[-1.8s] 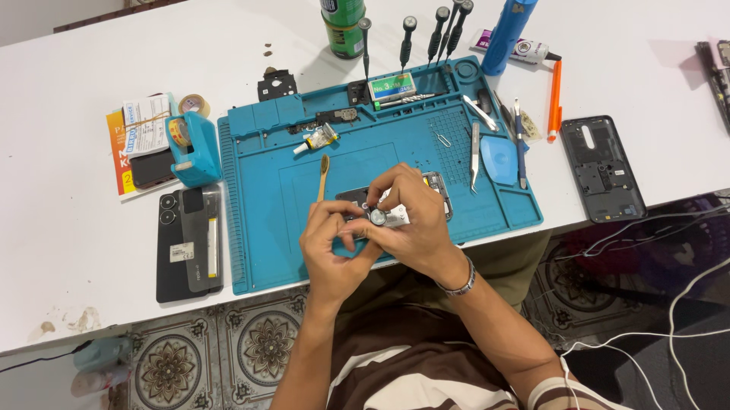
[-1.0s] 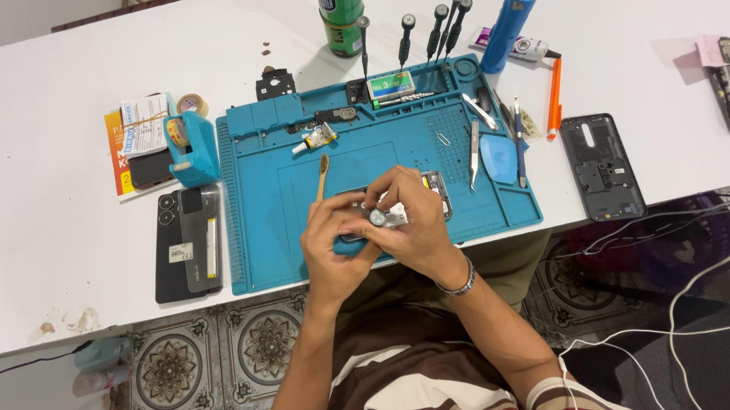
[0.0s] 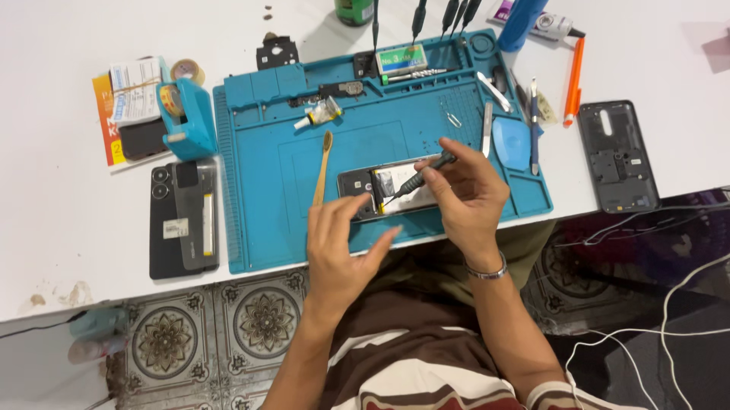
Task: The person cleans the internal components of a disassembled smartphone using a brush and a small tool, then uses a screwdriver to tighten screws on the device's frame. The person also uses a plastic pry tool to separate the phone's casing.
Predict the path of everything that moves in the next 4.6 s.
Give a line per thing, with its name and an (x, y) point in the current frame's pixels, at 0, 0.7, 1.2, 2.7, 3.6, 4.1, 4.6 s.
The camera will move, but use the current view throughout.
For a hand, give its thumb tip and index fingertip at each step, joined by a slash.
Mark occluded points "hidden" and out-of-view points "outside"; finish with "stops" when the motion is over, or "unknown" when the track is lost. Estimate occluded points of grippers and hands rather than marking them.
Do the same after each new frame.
dark precision screwdriver with silver cap: (417, 180) (400, 188) (366, 194) (405, 183) (378, 194) stops
left hand: (397, 230)/(368, 196) (385, 219)/(368, 201) (381, 225)/(366, 206) (379, 218)/(366, 224) (377, 218)/(368, 210) stops
right hand: (424, 174)/(438, 141) (408, 184)/(411, 155) (372, 208)/(365, 178) (388, 195)/(415, 152) (372, 207)/(389, 174) (370, 208)/(388, 180) (375, 205)/(395, 179)

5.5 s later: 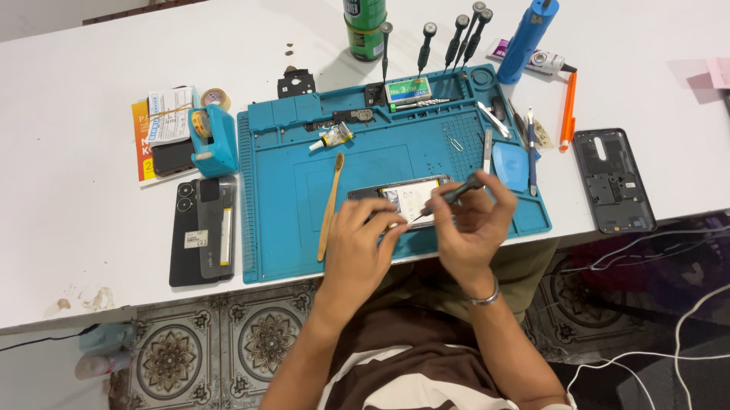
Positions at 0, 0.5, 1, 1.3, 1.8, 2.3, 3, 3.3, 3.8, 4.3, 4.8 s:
dark precision screwdriver with silver cap: (448, 197) (469, 189) (465, 189) (464, 188) (464, 187) (465, 189) (463, 188) (448, 191) (385, 207) (378, 213) (367, 213)
left hand: (404, 226)/(400, 221) (438, 159)/(438, 156) (435, 166)/(437, 160) (434, 165)/(434, 161) (437, 160)/(436, 157) (434, 173)/(436, 156) (388, 227)/(368, 223) (383, 219)/(363, 222) (328, 200)/(351, 214) (332, 199)/(350, 211) (338, 200)/(353, 210)
right hand: (435, 198)/(476, 172) (454, 188)/(497, 164) (450, 188)/(491, 161) (449, 188)/(488, 160) (448, 189)/(487, 159) (451, 189)/(489, 160) (449, 192)/(485, 163) (432, 196)/(469, 167) (380, 220)/(397, 188) (369, 226)/(386, 198) (361, 228)/(368, 205)

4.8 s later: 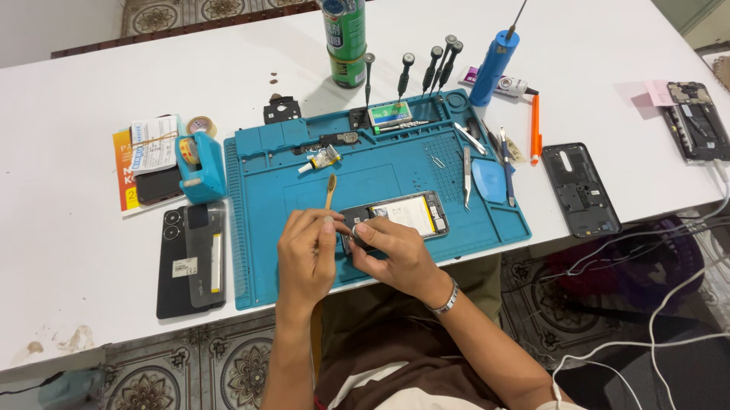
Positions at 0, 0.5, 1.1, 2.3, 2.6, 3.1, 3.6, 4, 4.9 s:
dark precision screwdriver with silver cap: (358, 230) (367, 237) (360, 241) (365, 234) (358, 239) (356, 237) (360, 238) (363, 236) (390, 224)
left hand: (329, 219)/(344, 228) (344, 224)/(357, 216) (339, 224)/(361, 215) (335, 224)/(346, 237) (341, 224)/(345, 239) (350, 238)/(349, 237) (361, 248)/(337, 246) (365, 250)/(350, 240) (314, 224)/(338, 224)
right hand: (352, 246)/(360, 221) (355, 248)/(371, 226) (352, 248)/(367, 232) (359, 238)/(366, 227) (351, 243)/(359, 235) (350, 241)/(358, 233) (352, 243)/(360, 233) (354, 241)/(363, 233) (401, 206)/(410, 203)

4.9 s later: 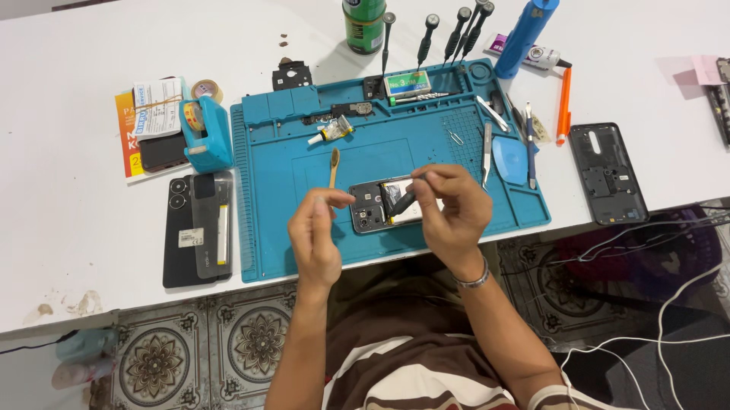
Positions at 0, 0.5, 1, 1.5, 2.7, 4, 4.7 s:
dark precision screwdriver with silver cap: (403, 203) (388, 207) (432, 190) (462, 181) (489, 167) (374, 198) (354, 202)
left hand: (323, 200)/(348, 200) (336, 199)/(353, 203) (397, 224)/(390, 211) (430, 210)/(422, 203) (408, 148)/(418, 145) (348, 202)/(345, 194) (334, 192)/(340, 181)
right hand: (416, 184)/(425, 182) (405, 187)/(412, 187) (465, 162)/(472, 166) (503, 155)/(509, 161) (476, 172)/(499, 153) (367, 213)/(380, 183) (349, 218)/(354, 192)

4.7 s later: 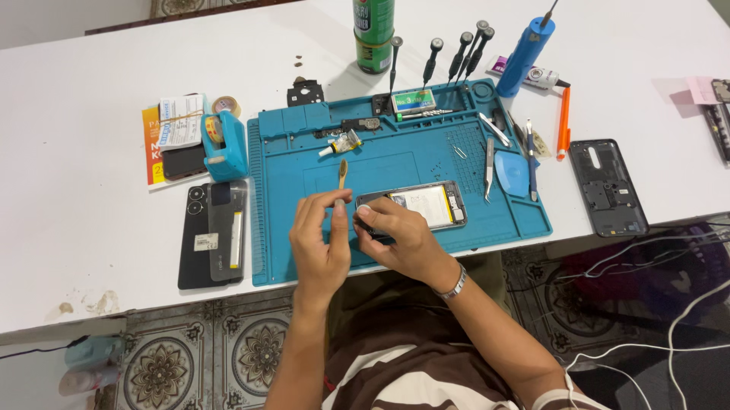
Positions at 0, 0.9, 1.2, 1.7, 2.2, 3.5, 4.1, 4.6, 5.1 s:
left hand: (343, 203)/(349, 193) (352, 214)/(364, 203) stops

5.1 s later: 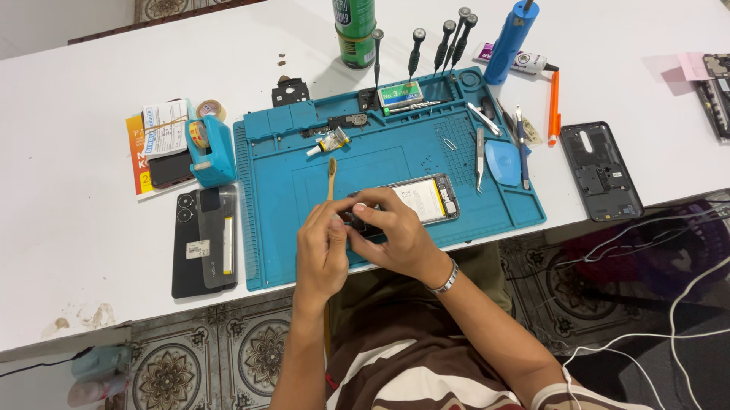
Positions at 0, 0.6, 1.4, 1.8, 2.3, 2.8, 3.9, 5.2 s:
dark precision screwdriver with silver cap: (357, 214) (356, 215) (362, 214) (361, 213) (361, 217) (357, 217) (395, 185) (409, 198)
left hand: (340, 213)/(357, 203) (340, 214)/(355, 204) (340, 213)/(359, 205) (333, 211)/(351, 220) (319, 214)/(341, 219) (326, 221)/(343, 220) (365, 221)/(362, 217) (361, 197)/(351, 194)
right hand: (349, 229)/(359, 204) (345, 236)/(360, 209) (347, 225)/(365, 201) (354, 222)/(361, 205) (355, 222)/(365, 214) (346, 225)/(360, 218) (385, 195)/(415, 153) (394, 207)/(427, 184)

